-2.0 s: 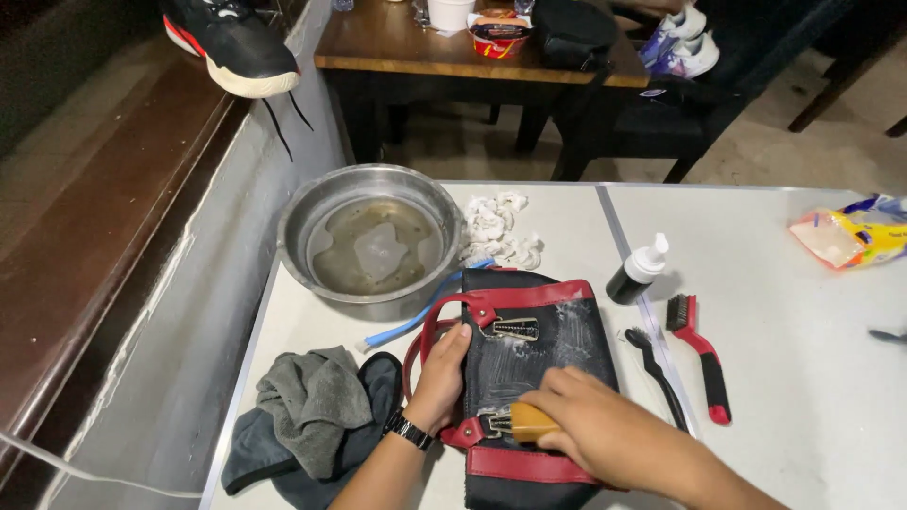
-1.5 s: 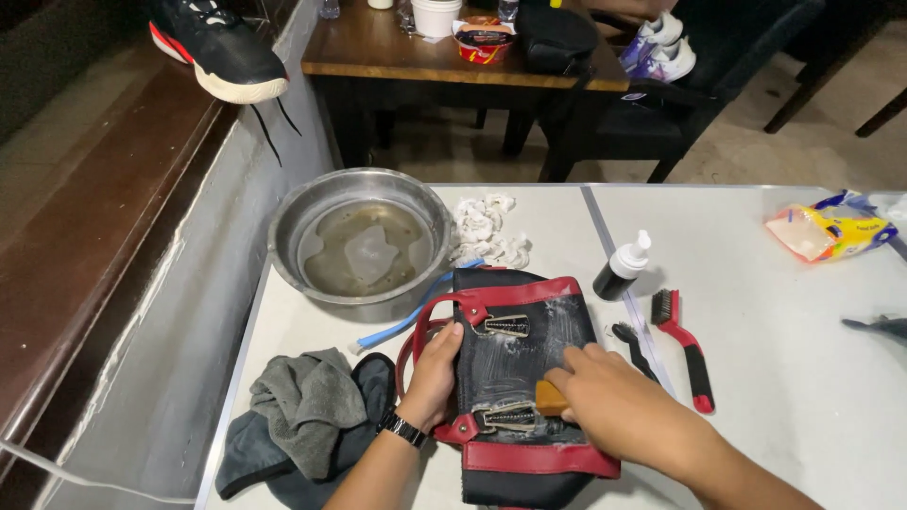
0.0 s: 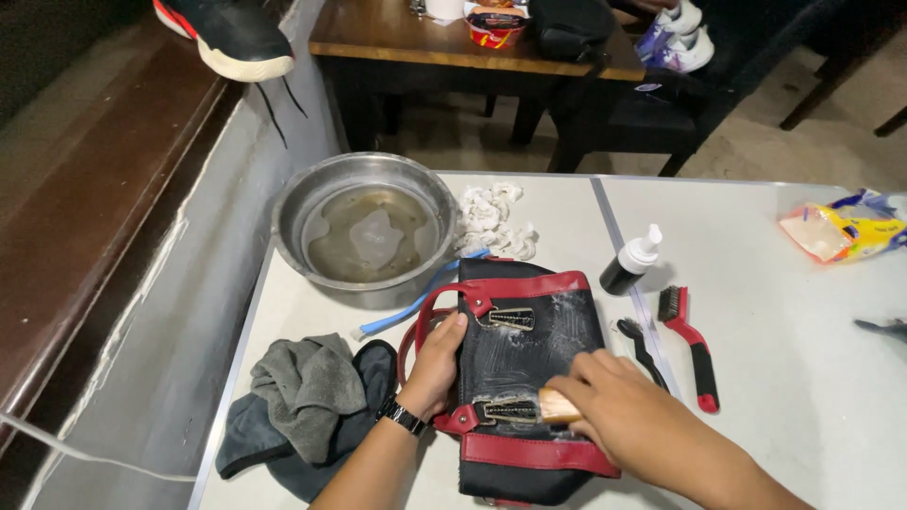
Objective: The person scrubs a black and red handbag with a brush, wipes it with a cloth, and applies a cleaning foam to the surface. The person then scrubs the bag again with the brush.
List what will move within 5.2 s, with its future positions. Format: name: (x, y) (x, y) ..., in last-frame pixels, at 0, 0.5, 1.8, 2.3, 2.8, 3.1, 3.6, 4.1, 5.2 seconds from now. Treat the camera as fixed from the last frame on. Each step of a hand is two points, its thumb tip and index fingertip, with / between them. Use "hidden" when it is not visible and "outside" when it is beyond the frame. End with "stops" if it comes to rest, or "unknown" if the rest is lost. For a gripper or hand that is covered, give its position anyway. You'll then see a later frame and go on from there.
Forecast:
wooden scrub brush: (563, 407) (563, 306) (526, 294) (524, 291) (537, 339) (493, 352) (502, 406) (507, 401) (506, 364)
right hand: (572, 426)/(549, 392) (562, 323)/(560, 292) (520, 312)/(520, 279) (521, 311)/(521, 276) (539, 360)/(531, 325) (497, 370)/(480, 335) (506, 429)/(487, 399) (508, 417)/(487, 389) (518, 385)/(494, 354)

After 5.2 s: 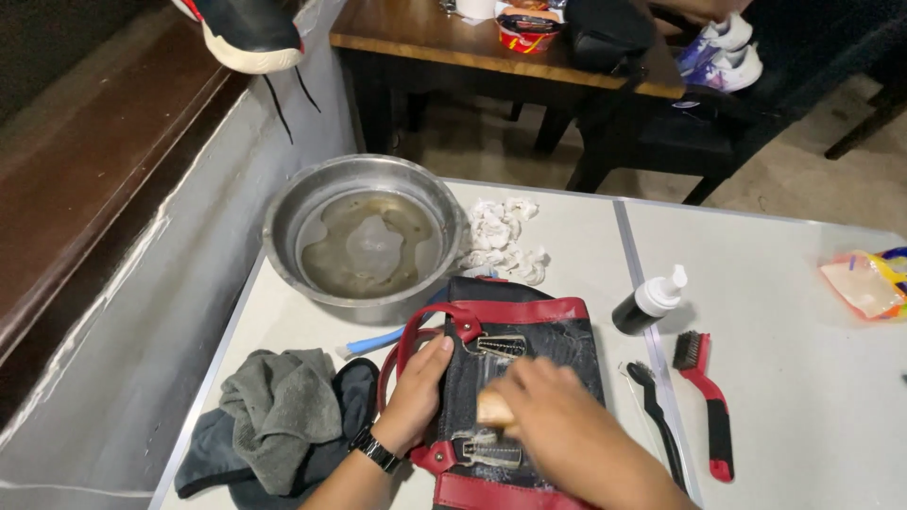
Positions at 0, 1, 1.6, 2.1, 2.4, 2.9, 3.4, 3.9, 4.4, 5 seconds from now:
wooden scrub brush: (499, 408) (521, 445) (540, 393) (521, 453) (565, 429) (479, 479) (542, 431) (533, 391) (470, 490) outside
right hand: (509, 434)/(487, 395) (534, 472)/(502, 422) (534, 411)/(530, 365) (523, 472)/(500, 434) (568, 455)/(545, 414) (490, 493)/(467, 458) (556, 451)/(541, 412) (549, 416)/(539, 386) (488, 506)/(465, 471) outside

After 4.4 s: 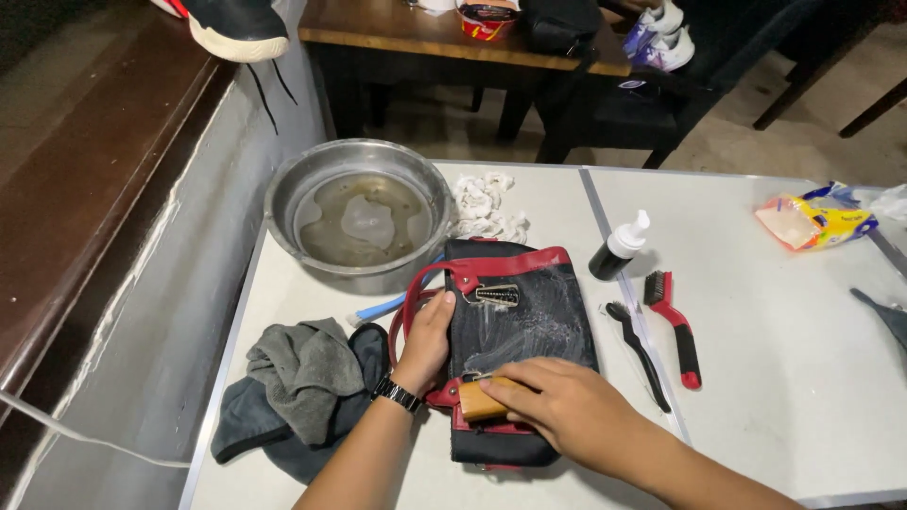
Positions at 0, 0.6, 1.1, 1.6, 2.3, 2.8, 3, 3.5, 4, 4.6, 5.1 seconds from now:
wooden scrub brush: (490, 399) (518, 443) (548, 410) (554, 318) (533, 282) (504, 310) (477, 337) (499, 310) (559, 292) (534, 282) (500, 260)
right hand: (507, 410)/(484, 385) (543, 446)/(514, 429) (574, 421)/(541, 397) (573, 333)/(554, 313) (547, 304)/(535, 277) (515, 330)/(497, 303) (497, 351)/(470, 331) (512, 326)/(487, 313) (580, 311)/(549, 288) (545, 290)/(524, 284) (510, 279)/(491, 259)

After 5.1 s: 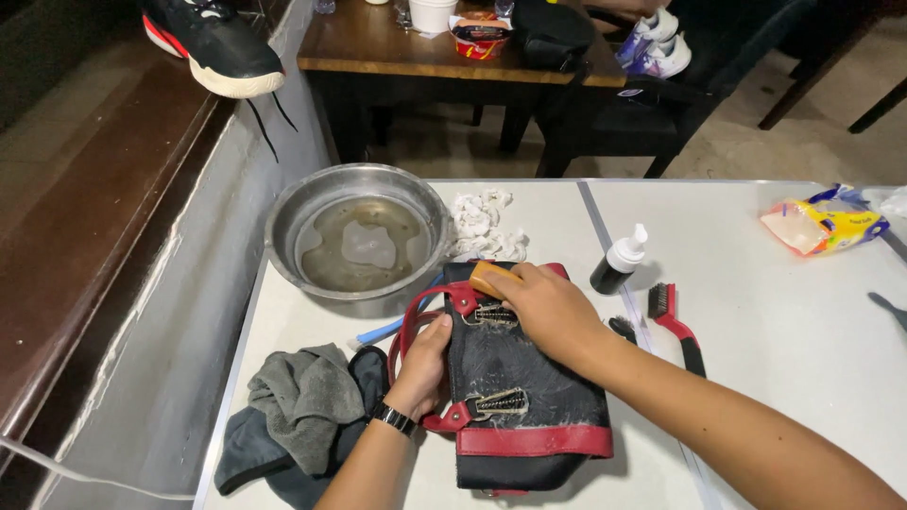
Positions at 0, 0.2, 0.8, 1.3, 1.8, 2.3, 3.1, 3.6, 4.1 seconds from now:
wooden scrub brush: (495, 280) (532, 257) (561, 400) (557, 297) (528, 329) (534, 297) (528, 321) (536, 285) (523, 298)
right hand: (505, 300)/(486, 280) (542, 273)/(524, 258) (581, 424)/(545, 393) (566, 316)/(548, 295) (542, 340)/(522, 333) (550, 298)/(529, 292) (527, 367)/(509, 324) (530, 328)/(517, 285) (518, 341)/(506, 301)

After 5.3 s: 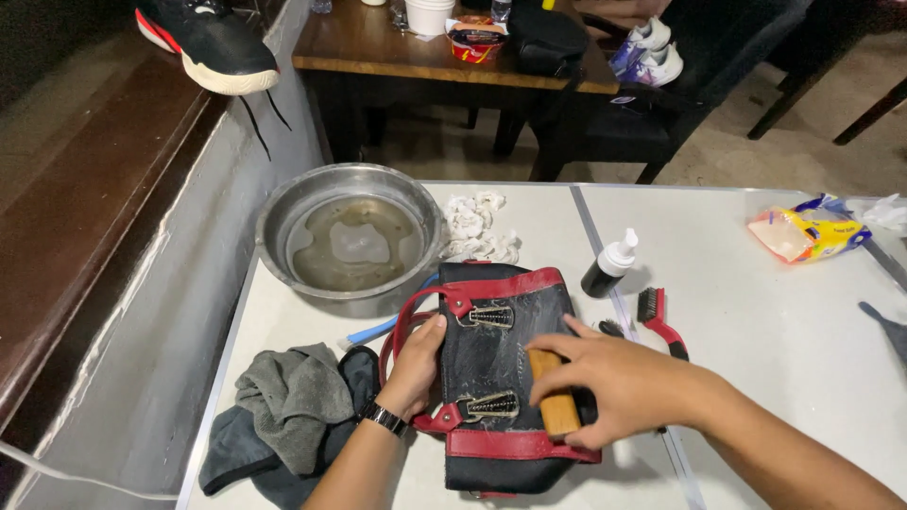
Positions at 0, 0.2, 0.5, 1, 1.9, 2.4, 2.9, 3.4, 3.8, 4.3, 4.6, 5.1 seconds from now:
wooden scrub brush: (553, 391) (565, 295) (574, 349) (564, 302) (534, 381) (541, 371) (522, 372) (521, 357) (530, 308) (522, 321) (526, 376) (517, 382)
right hand: (576, 445)/(535, 403) (561, 340)/(551, 299) (588, 401)/(556, 356) (565, 350)/(550, 309) (547, 431)/(515, 398) (564, 399)/(522, 386) (524, 413)/(515, 400) (527, 410)/(503, 362) (525, 354)/(512, 309) (526, 367)/(506, 322) (528, 424)/(507, 396) (523, 414)/(511, 406)

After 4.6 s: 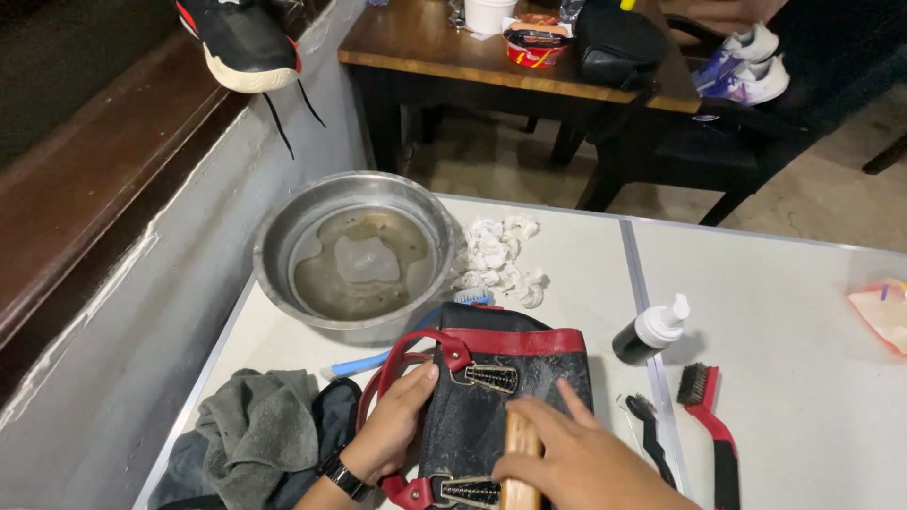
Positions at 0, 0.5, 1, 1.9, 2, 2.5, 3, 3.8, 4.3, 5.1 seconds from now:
wooden scrub brush: (522, 462) (507, 472) (513, 469) (545, 417) (532, 468) (539, 457) (546, 436) (523, 480) (549, 473) (569, 445)
right hand: outside/(496, 481) outside/(495, 501) (491, 509)/(483, 476) (539, 485)/(525, 421) outside/(504, 505) (538, 495)/(513, 464) (544, 501)/(521, 434) outside/(495, 484) outside/(512, 499) outside/(538, 449)

